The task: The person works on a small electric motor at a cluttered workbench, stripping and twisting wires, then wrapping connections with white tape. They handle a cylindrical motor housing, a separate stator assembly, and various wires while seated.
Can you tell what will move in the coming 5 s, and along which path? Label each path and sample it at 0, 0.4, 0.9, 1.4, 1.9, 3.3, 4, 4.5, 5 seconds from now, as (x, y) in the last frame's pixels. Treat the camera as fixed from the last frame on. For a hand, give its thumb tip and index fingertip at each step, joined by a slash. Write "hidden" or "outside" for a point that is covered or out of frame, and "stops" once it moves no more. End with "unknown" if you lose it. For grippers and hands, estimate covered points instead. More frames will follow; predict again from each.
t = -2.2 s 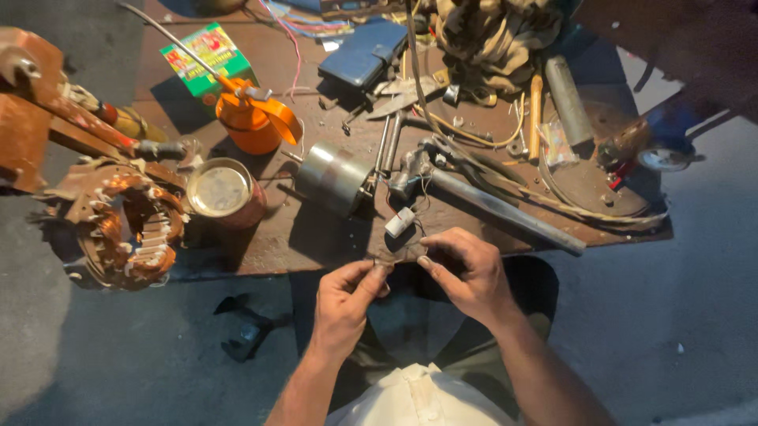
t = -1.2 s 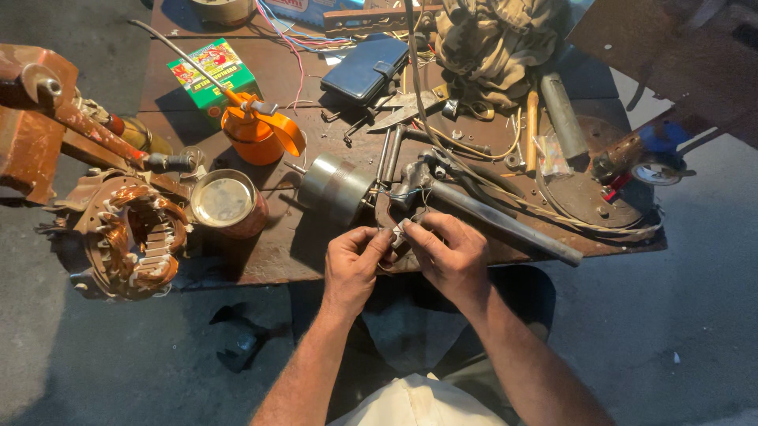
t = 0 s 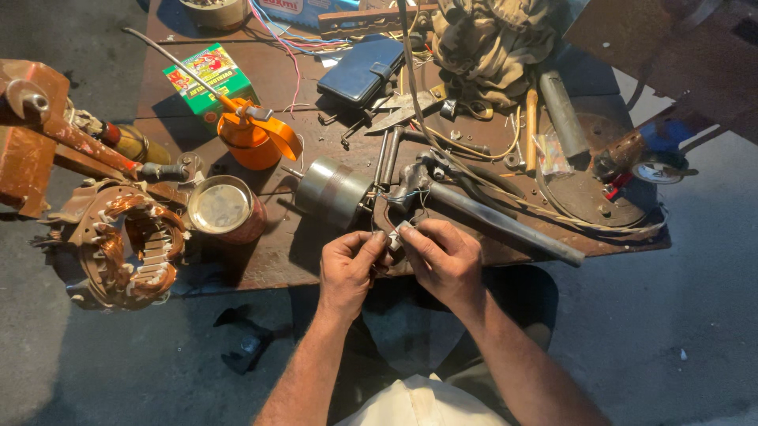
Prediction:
right hand: (404, 238)/(404, 227) (404, 243)/(404, 231) (399, 250)/(402, 242) (402, 248)/(405, 237) (402, 251)/(407, 240) (396, 247)/(395, 248) (402, 254)/(402, 240) (398, 246)/(396, 238) (400, 245)/(398, 239)

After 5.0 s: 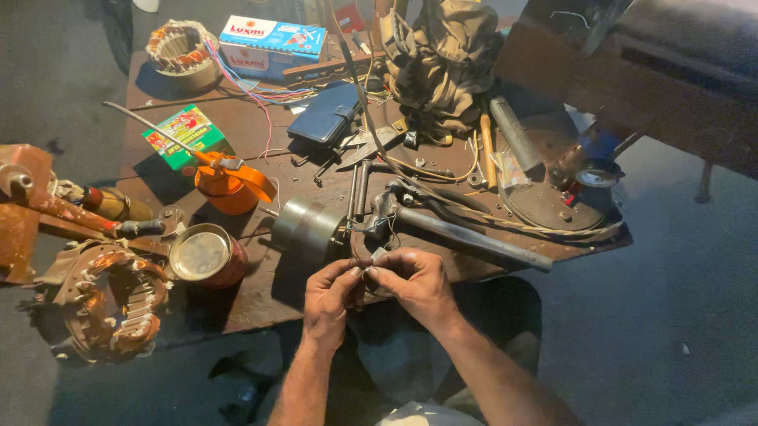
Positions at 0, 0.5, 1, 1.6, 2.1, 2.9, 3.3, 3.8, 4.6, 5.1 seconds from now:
small white cylindrical capacitor: (379, 257) (372, 261) (377, 261) (382, 262) (379, 263) (380, 261) (378, 260) (373, 262) stops
left hand: (355, 270)/(366, 265) (353, 273)/(356, 268) (361, 278)/(363, 276) (363, 281)/(371, 275) (371, 291)/(371, 281) (365, 291)/(340, 257) (372, 291)/(342, 258) (368, 286)/(339, 263) (355, 292)/(333, 287) (358, 286)/(349, 278)
right hand: (374, 273)/(372, 267) (375, 279)/(371, 266) (378, 282)/(372, 274) (386, 271)/(384, 269) (386, 266)/(385, 262) (466, 254)/(469, 246) (421, 233)/(401, 205) (399, 240)/(389, 220) (385, 260)/(376, 247) (392, 258)/(400, 243)

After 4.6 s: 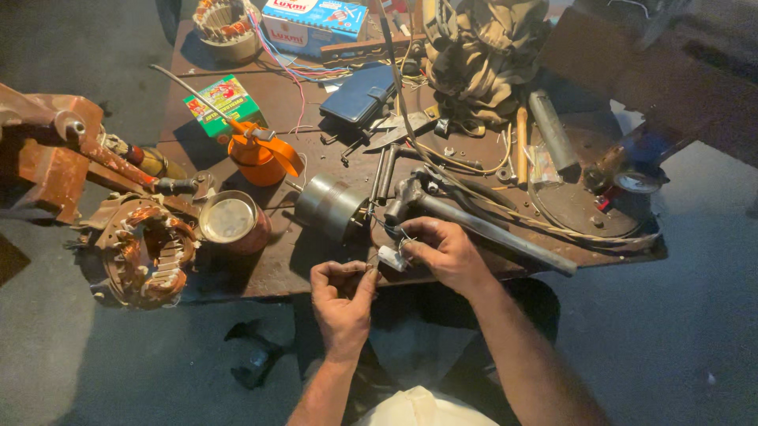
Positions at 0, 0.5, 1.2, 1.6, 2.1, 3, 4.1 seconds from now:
small white cylindrical capacitor: (393, 258) (394, 253) (410, 265) (405, 284) (396, 295) (397, 295) (386, 293)
left hand: (373, 275)/(352, 268) (377, 270)/(369, 260) (388, 253)/(388, 248) (382, 249)/(382, 247) (380, 253)/(379, 251) (377, 256)/(379, 252) (383, 258)/(374, 242)
right hand: (406, 246)/(397, 233) (413, 244)/(422, 231) (421, 227)/(421, 221) (410, 256)/(408, 252) (405, 253)/(397, 235) (401, 260)/(396, 244) (400, 257)/(400, 252)

